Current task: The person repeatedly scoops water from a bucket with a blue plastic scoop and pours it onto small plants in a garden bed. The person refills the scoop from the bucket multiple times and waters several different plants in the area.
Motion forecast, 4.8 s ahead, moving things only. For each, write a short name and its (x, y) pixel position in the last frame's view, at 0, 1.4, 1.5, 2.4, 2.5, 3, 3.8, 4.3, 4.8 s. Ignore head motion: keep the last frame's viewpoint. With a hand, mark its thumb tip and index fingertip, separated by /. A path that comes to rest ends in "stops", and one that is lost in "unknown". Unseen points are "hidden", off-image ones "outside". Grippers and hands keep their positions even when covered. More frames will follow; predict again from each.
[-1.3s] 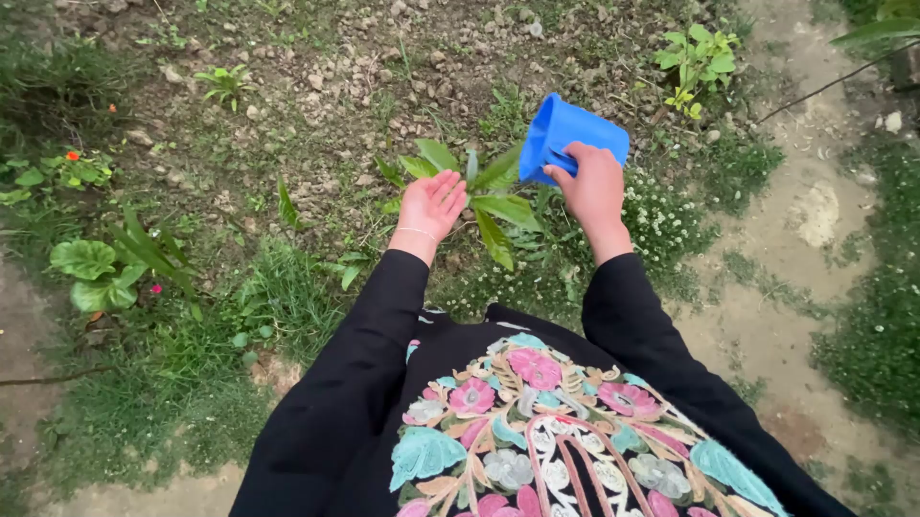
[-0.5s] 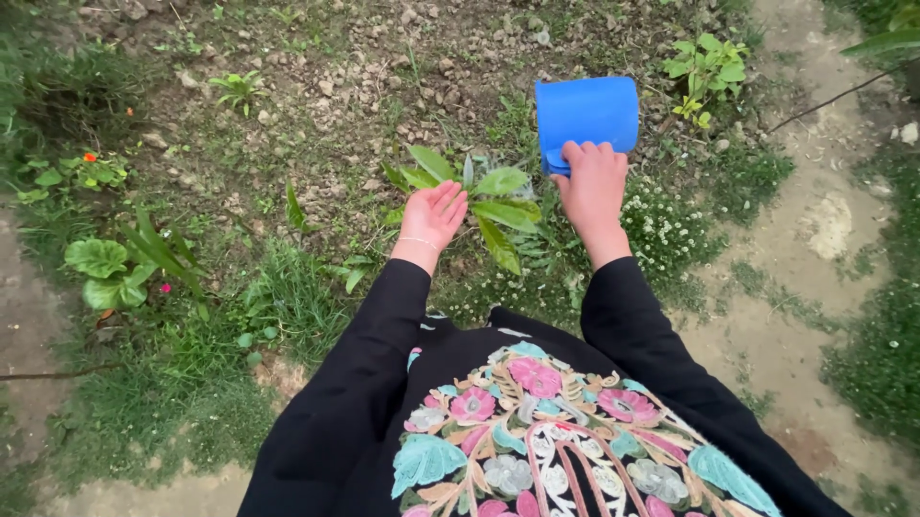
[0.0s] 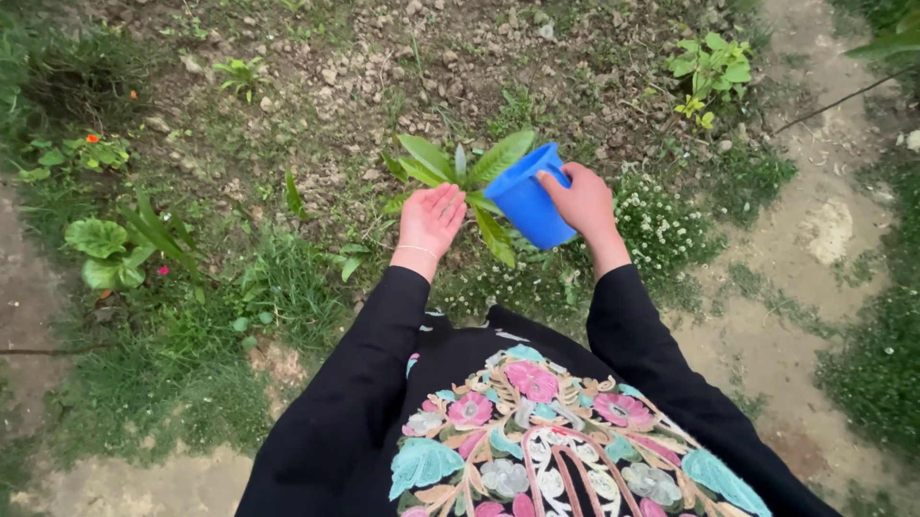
blue plastic scoop: (535, 198) (315, 364) (266, 408) outside outside outside outside outside outside
left hand: (434, 189)/(445, 182) outside/(182, 490) outside outside outside outside outside outside outside
right hand: (540, 178)/(556, 185) (337, 354)/(343, 350) (287, 384)/(296, 376) outside outside outside outside outside outside

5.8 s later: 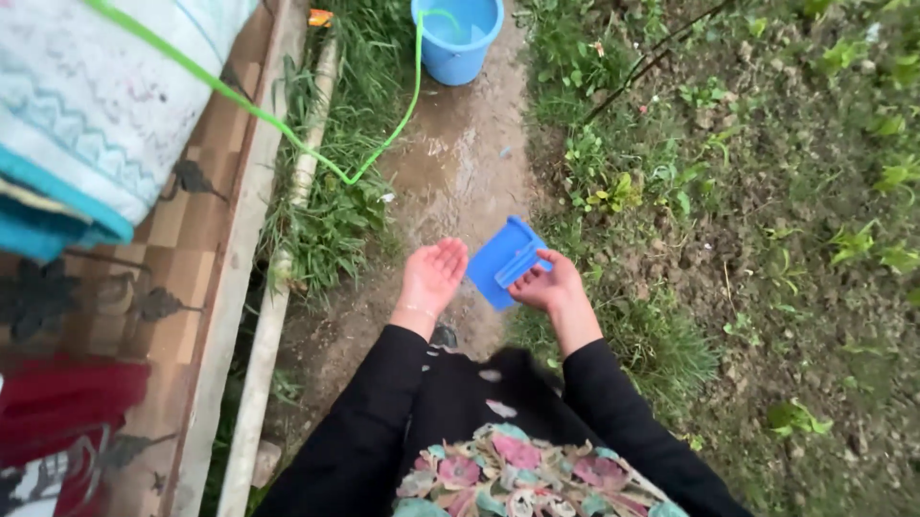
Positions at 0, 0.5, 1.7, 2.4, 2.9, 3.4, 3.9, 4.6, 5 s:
blue plastic scoop: (507, 263) (518, 163) outside (465, 25) (457, 38) outside outside (612, 39) (641, 129)
left hand: (436, 247)/(446, 239) (449, 147)/(458, 143) outside (441, 13)/(445, 25) (444, 12)/(443, 26) outside outside (594, 45)/(592, 48) (614, 130)/(618, 132)
right hand: (537, 248)/(531, 256) (556, 148)/(545, 156) (494, 22)/(496, 6) (473, 37)/(473, 35) (471, 39)/(471, 53) outside outside (611, 54)/(608, 64) (634, 138)/(632, 146)

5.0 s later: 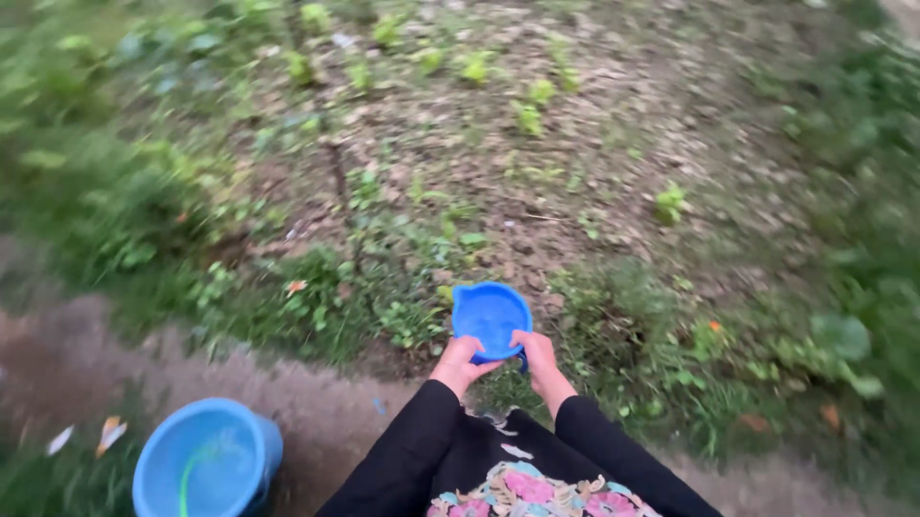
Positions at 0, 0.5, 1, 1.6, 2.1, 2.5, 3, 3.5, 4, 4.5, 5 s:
blue plastic scoop: (490, 320) (562, 329) (606, 370) (754, 452) outside outside outside outside outside outside outside
left hand: (485, 349)/(470, 331) (545, 348)/(540, 335) (584, 379)/(581, 367) (725, 449)/(713, 437) outside/(836, 514) outside outside outside outside outside outside
right hand: (510, 339)/(516, 341) (568, 355)/(570, 359) (621, 389)/(606, 400) (776, 476)/(750, 483) outside outside outside outside outside outside outside

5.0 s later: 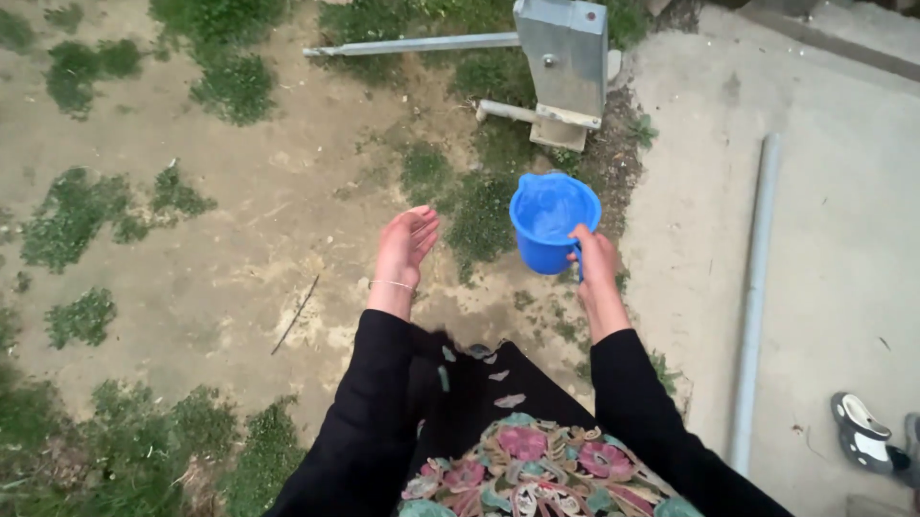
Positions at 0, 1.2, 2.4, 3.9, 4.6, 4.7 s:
blue plastic scoop: (553, 221) (547, 209) (560, 158) outside outside outside
left hand: (422, 216)/(425, 206) (397, 109)/(405, 110) (393, 89)/(402, 87) outside outside outside
right hand: (570, 232)/(576, 241) (557, 199)/(561, 209) (577, 164)/(574, 174) outside outside outside

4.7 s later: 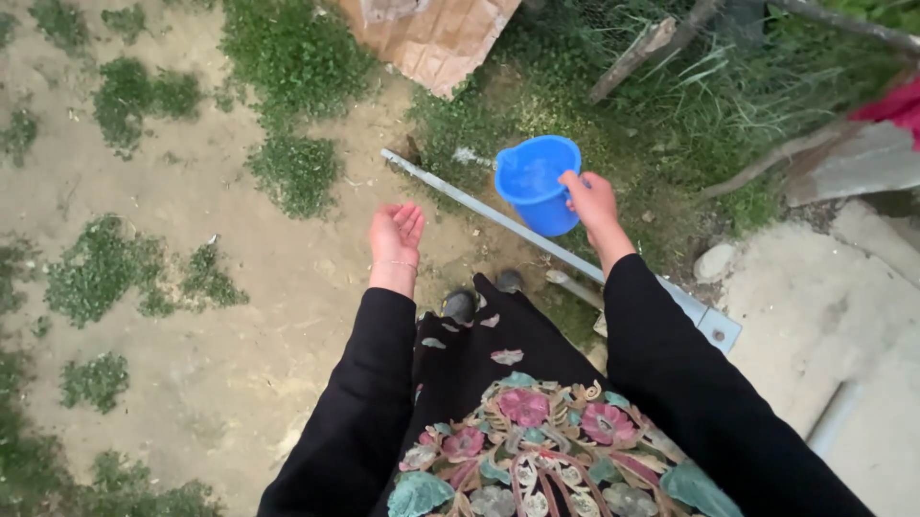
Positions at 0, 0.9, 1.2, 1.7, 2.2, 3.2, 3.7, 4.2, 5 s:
blue plastic scoop: (539, 184) (544, 58) (548, 35) outside (587, 15) (721, 93) (769, 92) (777, 97) (514, 163)
left hand: (396, 206)/(400, 201) (426, 143)/(429, 142) (427, 131)/(430, 131) (419, 82)/(422, 85) (441, 59)/(446, 63) (549, 87)/(550, 90) (571, 97)/(571, 99) (559, 128)/(558, 130) (442, 219)/(442, 215)
right hand: (561, 179)/(567, 189) (542, 40)/(562, 50) (541, 21)/(565, 27) outside outside/(621, 3) (723, 65)/(743, 86) (741, 84)/(764, 97) (721, 120)/(752, 101) (532, 135)/(523, 151)

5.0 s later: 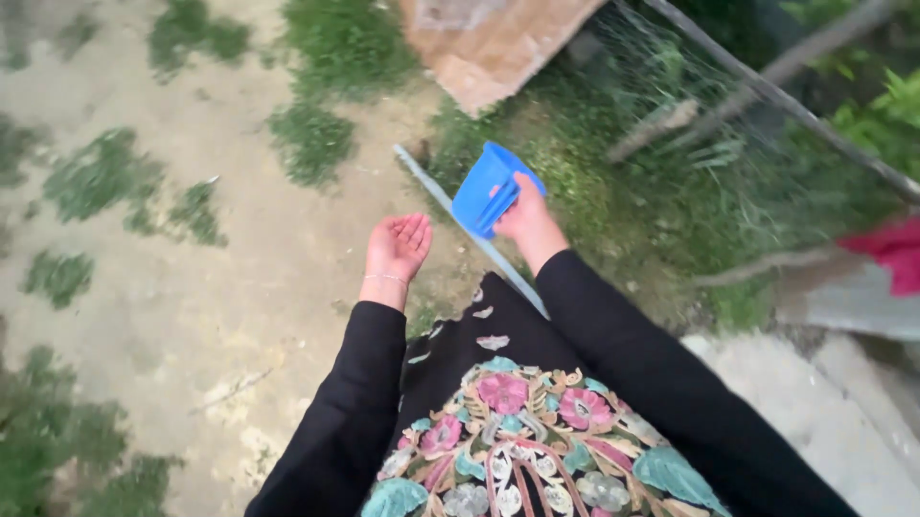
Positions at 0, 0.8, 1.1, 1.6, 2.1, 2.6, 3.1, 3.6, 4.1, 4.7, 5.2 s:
blue plastic scoop: (496, 191) (244, 324) (140, 410) outside outside outside outside outside outside outside outside
left hand: (403, 219)/(406, 216) (180, 423)/(184, 417) outside outside outside outside outside outside outside outside outside
right hand: (519, 170)/(509, 182) (240, 286)/(245, 291) (109, 380)/(123, 384) outside outside outside outside outside outside outside outside

